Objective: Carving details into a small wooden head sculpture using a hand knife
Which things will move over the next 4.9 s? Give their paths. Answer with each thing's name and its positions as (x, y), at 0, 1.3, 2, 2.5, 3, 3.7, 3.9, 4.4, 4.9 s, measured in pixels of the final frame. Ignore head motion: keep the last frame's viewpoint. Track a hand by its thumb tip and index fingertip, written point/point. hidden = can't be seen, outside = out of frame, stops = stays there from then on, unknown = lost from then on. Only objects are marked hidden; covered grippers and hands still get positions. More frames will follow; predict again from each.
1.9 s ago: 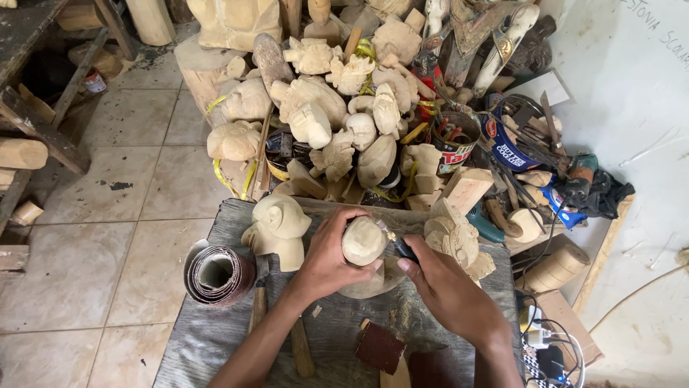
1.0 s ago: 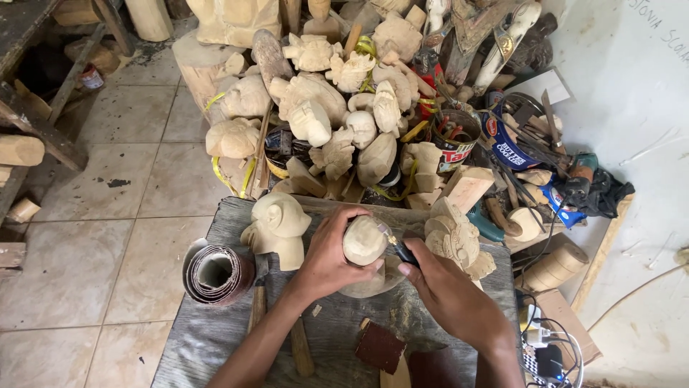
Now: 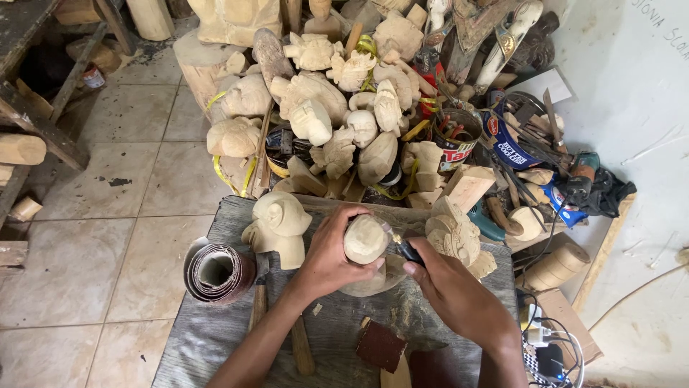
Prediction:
right hand: (406, 268)/(397, 250) (411, 268)/(406, 247) (408, 267)/(400, 245) (409, 265)/(400, 242) (408, 264)/(405, 236) stops

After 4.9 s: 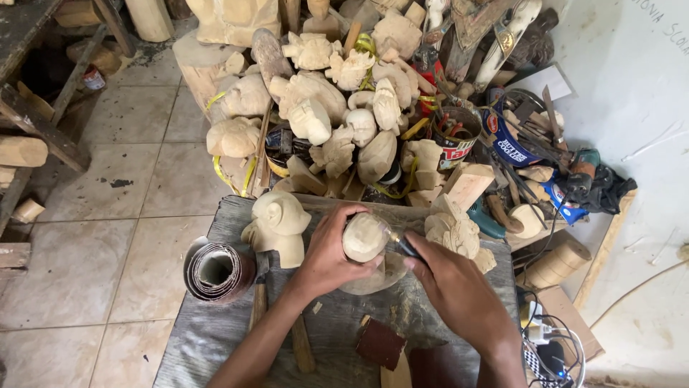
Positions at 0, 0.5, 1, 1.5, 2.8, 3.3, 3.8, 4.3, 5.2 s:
black corded rotary carving tool: (410, 248) (407, 254) (432, 247) (422, 239) (421, 248) (422, 237) (423, 241) (418, 247) (414, 234)
left hand: (381, 262)/(364, 212) (381, 265)/(365, 211) (396, 266)/(361, 212) stops
right hand: (406, 263)/(404, 233) (407, 269)/(398, 243) (426, 266)/(428, 236) (430, 255)/(405, 219) (426, 266)/(402, 237) (427, 252)/(406, 222) (424, 255)/(410, 227) (422, 262)/(405, 234) (428, 253)/(399, 221)

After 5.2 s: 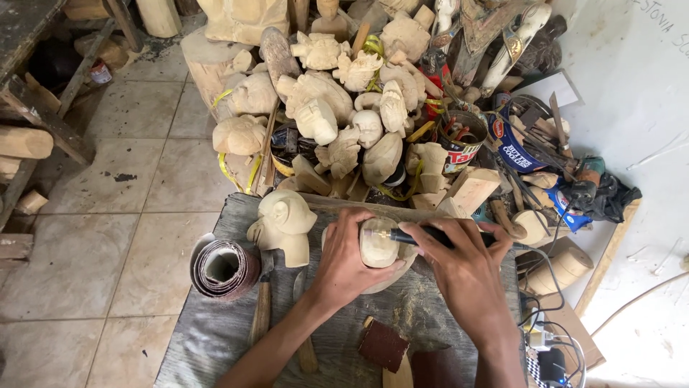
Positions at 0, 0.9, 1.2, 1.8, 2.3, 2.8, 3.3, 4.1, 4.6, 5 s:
black corded rotary carving tool: (421, 236) (424, 247) (426, 242) (434, 242) (431, 247) (430, 237) (428, 247) (431, 240) (431, 252) (430, 238)
right hand: (435, 255)/(407, 222) (429, 261)/(409, 234) (433, 255)/(411, 231) (441, 259)/(420, 231) (436, 264)/(417, 235) (436, 256)/(415, 222) (430, 263)/(408, 233) (435, 258)/(417, 230) (435, 268)/(415, 242) (436, 255)/(417, 226)

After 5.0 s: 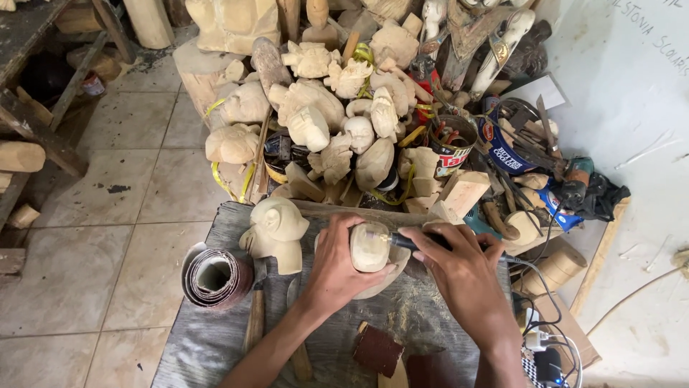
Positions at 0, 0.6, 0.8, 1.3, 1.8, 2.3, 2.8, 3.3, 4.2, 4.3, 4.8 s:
small wooden head bust: (370, 251) (370, 251) (370, 251) (370, 256) (371, 262) (373, 266) (377, 264) (366, 251) (370, 255) stops
black corded rotary carving tool: (418, 241) (419, 235) (418, 239) (435, 237) (430, 253) (431, 258) (426, 260) (424, 259) (431, 252) (429, 256) (435, 254)
left hand: (393, 274)/(359, 221) (392, 272)/(360, 222) (391, 274)/(358, 218) (385, 284)/(371, 226) (390, 292)/(348, 239) (361, 278)/(368, 228) (407, 291)/(358, 233) (375, 285)/(364, 215) (361, 288)/(368, 222) (360, 282)/(375, 224) (371, 282)/(373, 224)
right hand: (424, 257)/(404, 229) (423, 253)/(408, 223) (425, 258)/(403, 227) (431, 248)/(427, 217) (423, 264)/(417, 235) (428, 275)/(422, 248) (423, 279)/(417, 252) (421, 275)/(415, 251) (424, 262)/(419, 245) (422, 267)/(413, 247) (427, 264)/(418, 242)

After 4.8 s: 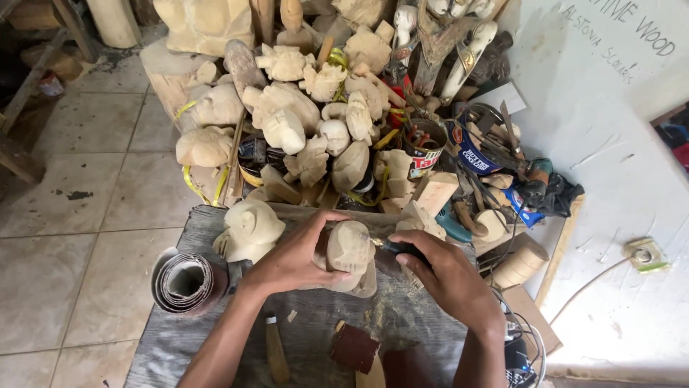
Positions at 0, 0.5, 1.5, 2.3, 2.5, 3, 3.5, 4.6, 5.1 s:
black corded rotary carving tool: (407, 250) (404, 264) (409, 263) (405, 256) (405, 255) (404, 256) (401, 257) (403, 239) (400, 235)
right hand: (399, 260)/(390, 239) (399, 266)/(384, 254) (400, 268)/(383, 256) (400, 263)/(388, 249) (401, 264)/(384, 251) (397, 265)/(382, 255) (394, 263)/(380, 250) (395, 245)/(384, 233) (390, 243)/(384, 230)

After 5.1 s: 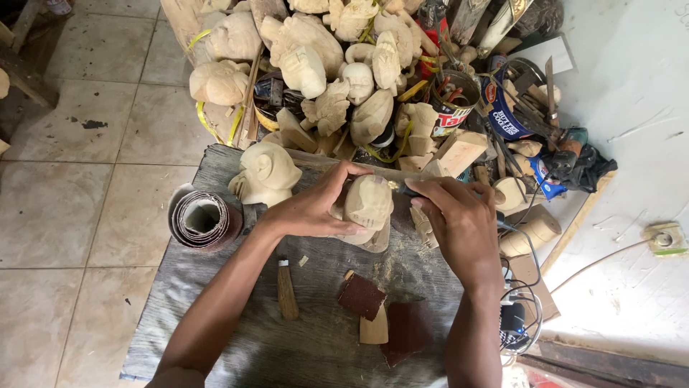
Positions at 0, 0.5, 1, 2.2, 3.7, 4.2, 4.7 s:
black corded rotary carving tool: (426, 193) (424, 194) (424, 194) (428, 200) (423, 220) (423, 223) (425, 217)
right hand: (415, 200)/(409, 186) (413, 202)/(406, 189) (408, 202)/(403, 189) (420, 205)/(408, 188) (413, 224)/(401, 211) (413, 228)/(400, 212) (416, 224)/(401, 207)

